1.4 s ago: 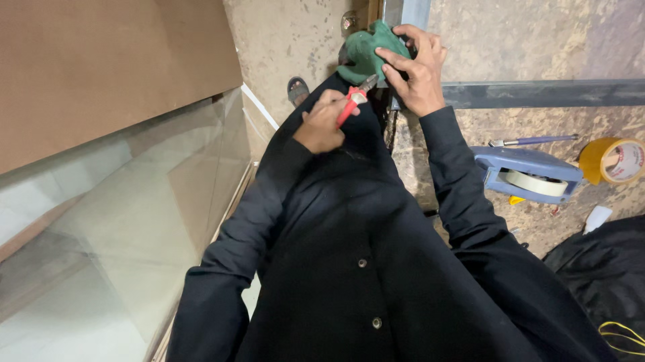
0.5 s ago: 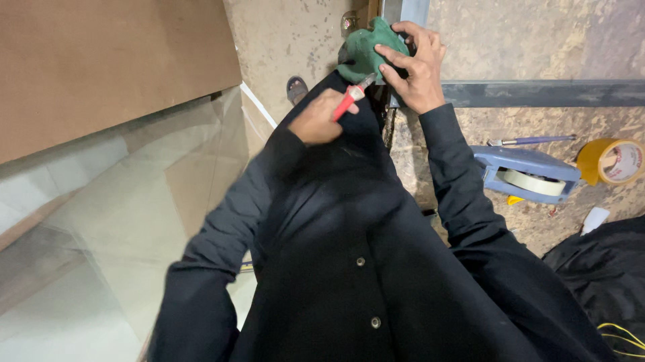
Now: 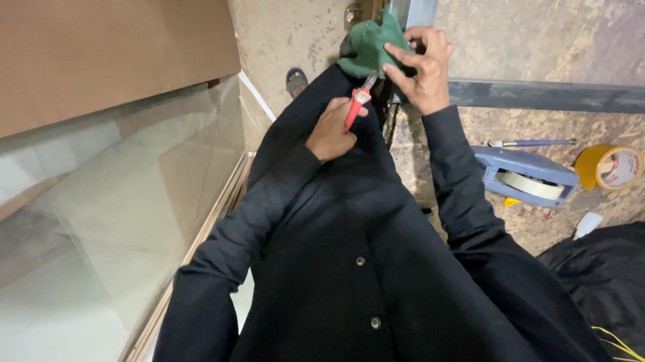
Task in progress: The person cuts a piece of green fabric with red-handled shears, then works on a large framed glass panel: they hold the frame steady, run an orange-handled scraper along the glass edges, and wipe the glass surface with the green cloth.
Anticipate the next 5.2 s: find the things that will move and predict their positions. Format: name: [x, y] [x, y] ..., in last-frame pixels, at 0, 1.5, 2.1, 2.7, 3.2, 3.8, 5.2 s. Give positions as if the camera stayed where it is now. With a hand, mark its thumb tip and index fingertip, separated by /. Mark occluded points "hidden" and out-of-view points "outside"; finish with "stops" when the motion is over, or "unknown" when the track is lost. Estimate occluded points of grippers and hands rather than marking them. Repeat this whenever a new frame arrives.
red-handled pliers: [360, 98] [373, 112] [369, 104] [376, 107] [378, 106] stops
green cloth: [371, 45] [374, 56] stops
left hand: [347, 137]/[362, 112] [375, 156]/[381, 126] [364, 146]/[373, 116] [376, 149]/[382, 113] [379, 149]/[378, 108] [384, 152]/[372, 107] [384, 146]/[373, 116]
right hand: [386, 71]/[388, 50] [390, 79]/[394, 55] stops

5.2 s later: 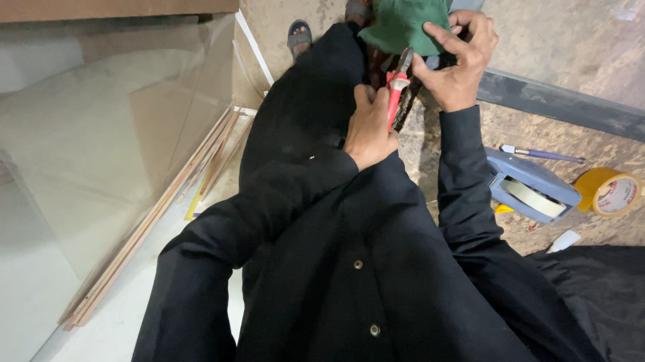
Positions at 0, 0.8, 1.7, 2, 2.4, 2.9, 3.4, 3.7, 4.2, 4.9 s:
left hand: [390, 130]/[385, 94] [389, 121]/[384, 87] [384, 120]/[385, 89] [382, 122]/[385, 92] [385, 125]/[384, 67] [377, 124]/[381, 106] [383, 131]/[395, 85] [382, 131]/[395, 91] [389, 130]/[397, 92] [389, 112]/[386, 68]

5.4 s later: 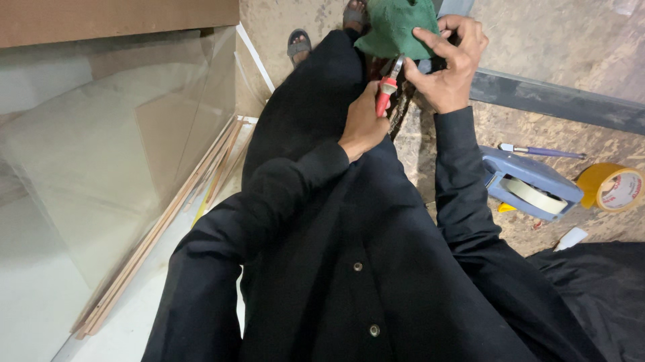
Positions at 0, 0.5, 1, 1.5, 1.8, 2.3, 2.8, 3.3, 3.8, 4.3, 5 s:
left hand: [386, 112]/[386, 86] [384, 120]/[389, 95] [384, 123]/[381, 77] [384, 117]/[384, 84] [382, 117]/[383, 88] [383, 119]/[386, 96] [380, 127]/[386, 77] [373, 118]/[381, 59] [372, 121]/[379, 59] [370, 122]/[379, 57] [367, 122]/[378, 54]

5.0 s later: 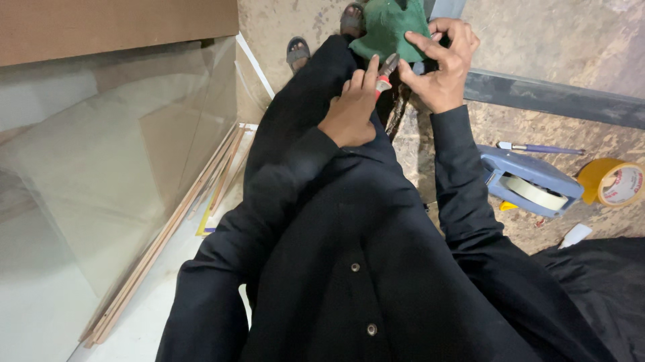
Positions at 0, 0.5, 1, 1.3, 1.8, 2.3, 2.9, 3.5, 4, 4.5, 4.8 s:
left hand: [365, 124]/[373, 58] [367, 109]/[363, 85] [368, 127]/[373, 91] [379, 129]/[377, 91] [383, 131]/[378, 95] [385, 122]/[378, 100] [385, 112]/[378, 95] [385, 113]/[381, 94] [383, 116]/[382, 91] stops

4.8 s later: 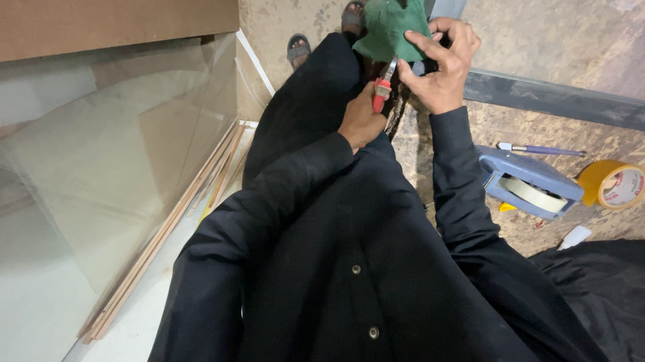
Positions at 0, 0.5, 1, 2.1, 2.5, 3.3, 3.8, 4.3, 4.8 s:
red-handled pliers: [382, 88] [382, 89] [348, 104] [318, 94] [298, 91] [302, 67] [361, 61] [379, 36] [371, 44]
green cloth: [391, 30] [389, 30] [359, 28] [351, 23] [345, 25] [358, 20] [367, 17] outside outside
left hand: [379, 117]/[384, 92] [383, 121]/[387, 99] [357, 124]/[363, 95] [313, 122]/[313, 81] [298, 120]/[292, 104] [306, 111]/[314, 82] [344, 101]/[360, 76] [362, 78]/[380, 51] [352, 84]/[369, 57]
right hand: [403, 67]/[408, 35] [403, 67]/[408, 37] [359, 80]/[350, 69] [355, 49]/[363, 43] [353, 45]/[367, 29] unknown

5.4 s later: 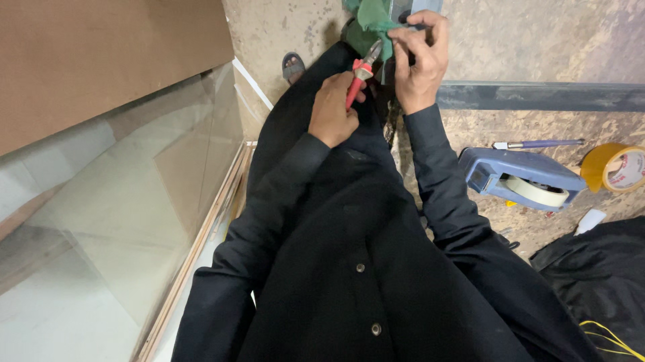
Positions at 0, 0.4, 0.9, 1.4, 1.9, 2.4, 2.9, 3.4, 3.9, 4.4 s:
left hand: [346, 108]/[358, 85] [341, 104]/[357, 83] [349, 102]/[357, 78] [349, 100]/[355, 74] [349, 98]/[350, 61] [342, 90]/[352, 67] stops

